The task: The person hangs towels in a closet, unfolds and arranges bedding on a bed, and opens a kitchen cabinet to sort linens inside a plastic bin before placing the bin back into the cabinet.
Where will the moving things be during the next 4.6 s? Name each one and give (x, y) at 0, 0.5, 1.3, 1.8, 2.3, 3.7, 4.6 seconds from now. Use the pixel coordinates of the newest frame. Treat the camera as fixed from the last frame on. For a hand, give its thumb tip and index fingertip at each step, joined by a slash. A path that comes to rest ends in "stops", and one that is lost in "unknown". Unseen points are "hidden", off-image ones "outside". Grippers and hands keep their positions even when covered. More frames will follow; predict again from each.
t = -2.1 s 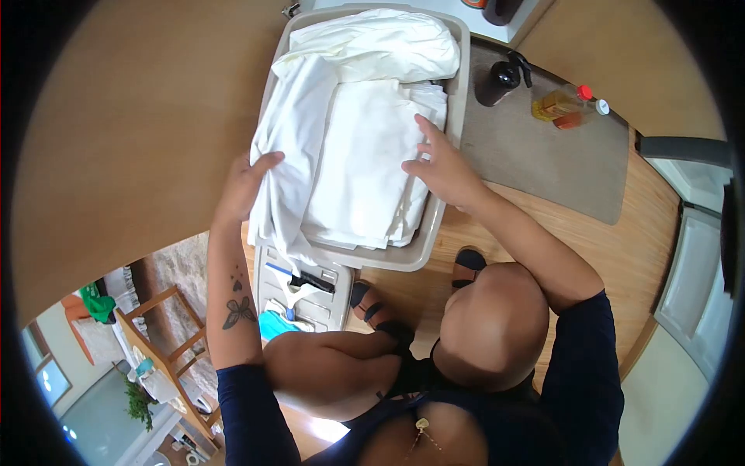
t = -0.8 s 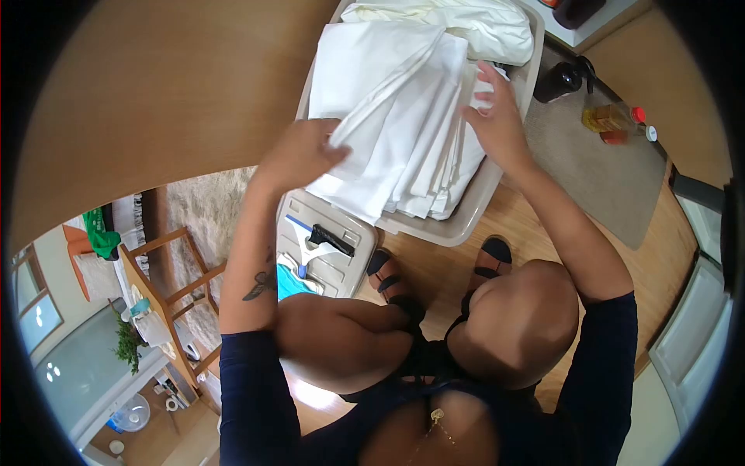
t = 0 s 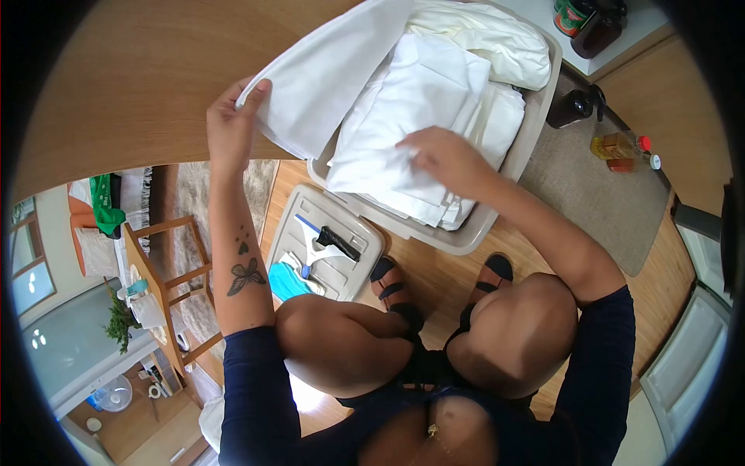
small folded white cloth: (402, 122) (627, 89) (556, 207) stops
bunch of folded white pillowcases: (326, 82) (344, 78) (426, 87) (423, 112) (360, 115) (490, 72) (265, 184)
left hand: (268, 79)/(270, 78) (321, 95)/(317, 83) (394, 136)/(389, 135) (326, 75)/(336, 79) (358, 97)/(362, 78) (540, 182)/(541, 163) (119, 203)/(125, 133)

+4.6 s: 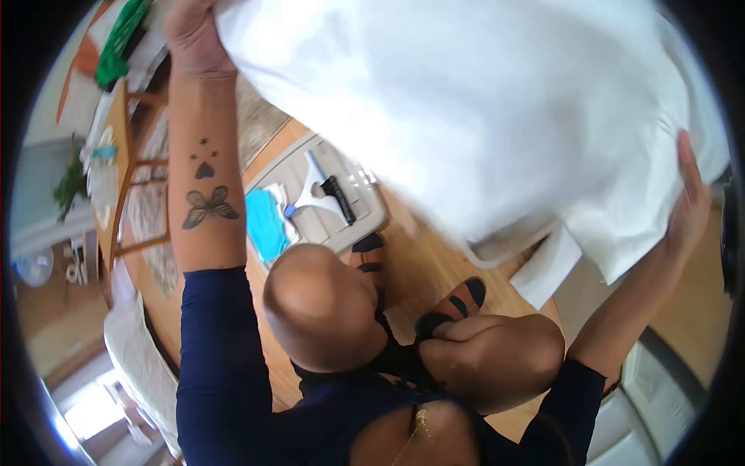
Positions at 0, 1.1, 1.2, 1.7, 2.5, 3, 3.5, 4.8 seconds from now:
bunch of folded white pillowcases: (466, 111) (249, 272) (267, 266) (298, 240) stops
flat stack of folded white linens: hidden (475, 151) (475, 151) (475, 151) (488, 144) (480, 183) (498, 145) (384, 32)
left hand: outside (203, 268)/(220, 255) (229, 267)/(225, 277) (406, 120)/(412, 105) (493, 99)/(485, 78) (453, 163)/(450, 145) (488, 89)/(491, 54) outside
right hand: (682, 133)/(671, 122) (435, 79)/(420, 82) (491, 90)/(477, 90) (511, 162)/(509, 147) (547, 139)/(557, 120) (574, 200)/(587, 162) (600, 191)/(599, 173) (527, 180)/(525, 152)

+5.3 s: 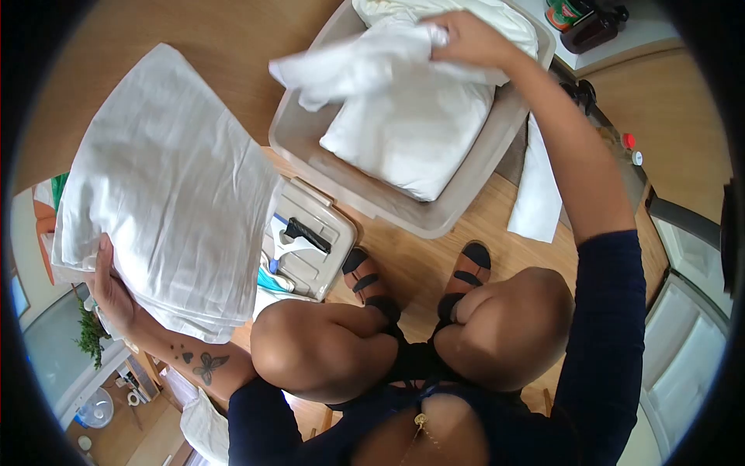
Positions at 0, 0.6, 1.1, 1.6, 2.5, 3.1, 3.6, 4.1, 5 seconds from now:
flat stack of folded white linens: (169, 198) (205, 229) (200, 254) (294, 220) (288, 222) stops
loosely folded white sheet: (384, 70) (425, 17) outside outside (301, 187) (368, 148) (346, 179) (258, 249) (214, 282)
left hand: (102, 240)/(96, 223) (147, 262)/(136, 243) (156, 277)/(149, 266) (302, 219)/(301, 197) (279, 127)/(320, 119) (271, 181)/(288, 168) (260, 170)/(295, 156) (254, 227)/(252, 195) (234, 303)/(236, 296)
right hand: (437, 52)/(418, 28) outside outside (489, 7)/outside (315, 204)/(316, 115) (553, 84)/(523, 35) (490, 101)/(445, 53) (260, 255)/(242, 234) (381, 69)/(378, 72)

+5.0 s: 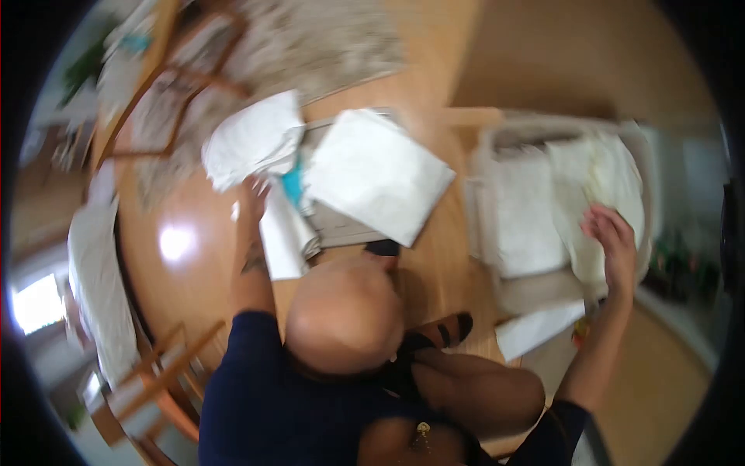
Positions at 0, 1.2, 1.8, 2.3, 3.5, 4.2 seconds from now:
cream fitted sheet: (600, 204) (626, 206) (630, 219) (642, 247) hidden (614, 215)
thick folded white sheet: (524, 212) (544, 217) (559, 235) (562, 215) (608, 237) (531, 214)
left hand: (245, 174)/(251, 169) (518, 191)/(503, 164) (605, 212)/(595, 196) (545, 163)/(537, 151) (636, 145)/(635, 166) (546, 162)/(525, 151)
right hand: (602, 215)/(594, 207) (625, 242)/(639, 210) (606, 240)/(619, 216) (606, 239)/(610, 228) (615, 236)/(664, 208) (617, 234)/(644, 225)

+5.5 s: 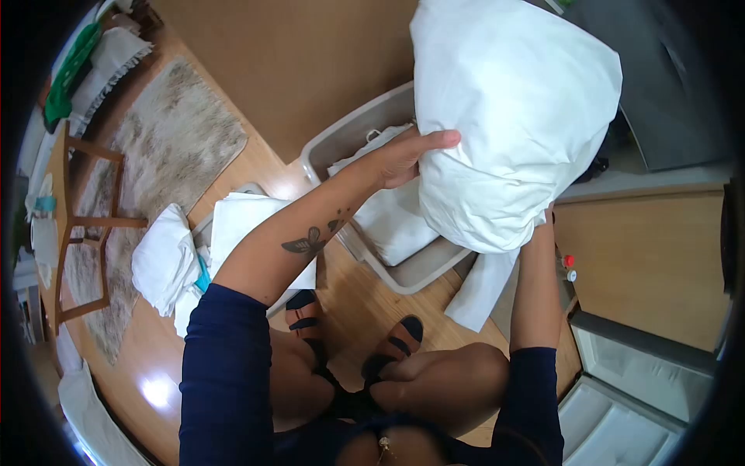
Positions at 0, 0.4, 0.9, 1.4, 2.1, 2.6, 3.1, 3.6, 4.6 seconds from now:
loosely folded white sheet: (165, 259) (165, 259) (165, 259) (165, 259) (178, 239) (148, 254) (173, 236) (174, 243) (174, 243)
cream fitted sheet: (512, 122) (381, 149) (137, 243) (136, 263) (140, 263) (120, 250) (140, 256) stops
thick folded white sheet: (390, 216) (390, 216) (390, 216) (390, 216) (390, 216) (390, 216) (390, 216) (390, 216) (401, 181)
left hand: (461, 132)/(461, 121) (337, 198)/(367, 156) (149, 282)/(154, 246) (147, 290)/(149, 283) (188, 256)/(175, 248) (138, 252)/(135, 252) (181, 246)/(170, 235) (319, 165)/(329, 162) (280, 238)/(267, 214)
right hand: (534, 157)/(517, 138) (447, 163)/(424, 152) (237, 167)/(230, 169) (392, 139)/(384, 135) (463, 159)/(458, 155) (476, 159)/(471, 156) (559, 218)/(554, 214) (456, 285)/(488, 278) (432, 189)/(440, 203)

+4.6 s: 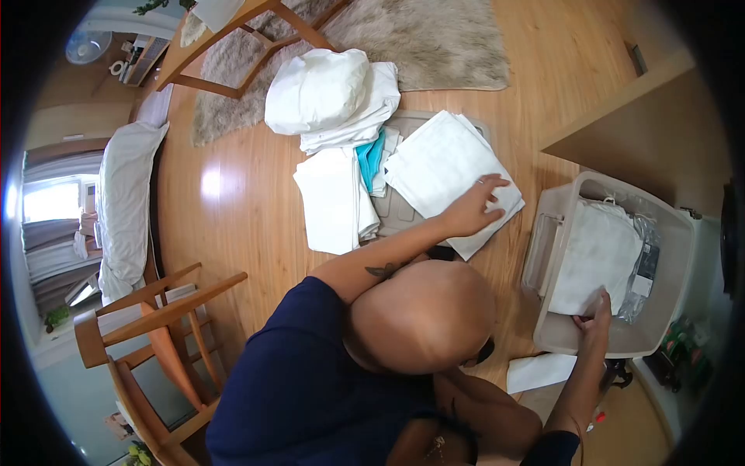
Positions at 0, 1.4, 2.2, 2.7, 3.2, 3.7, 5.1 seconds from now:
loosely folded white sheet: (363, 114) (336, 97) (365, 119) stops
cream fitted sheet: (317, 91) (302, 72) (321, 91) stops
thick folded white sheet: (596, 256) (602, 254) (644, 309) (630, 255) (399, 125) (305, 83) (337, 85)
left hand: (504, 213)/(509, 182) (323, 91)/(325, 87) (457, 197)/(468, 188) (540, 162)/(570, 179) (343, 149)/(376, 141) (284, 114)/(301, 103) (455, 200)/(462, 172)
right hand: (604, 283)/(593, 293) (624, 283)/(617, 278) (664, 377)/(665, 370) (687, 354)/(709, 333) (411, 60)/(429, 23) (553, 158)/(546, 139) (492, 212)/(515, 224)

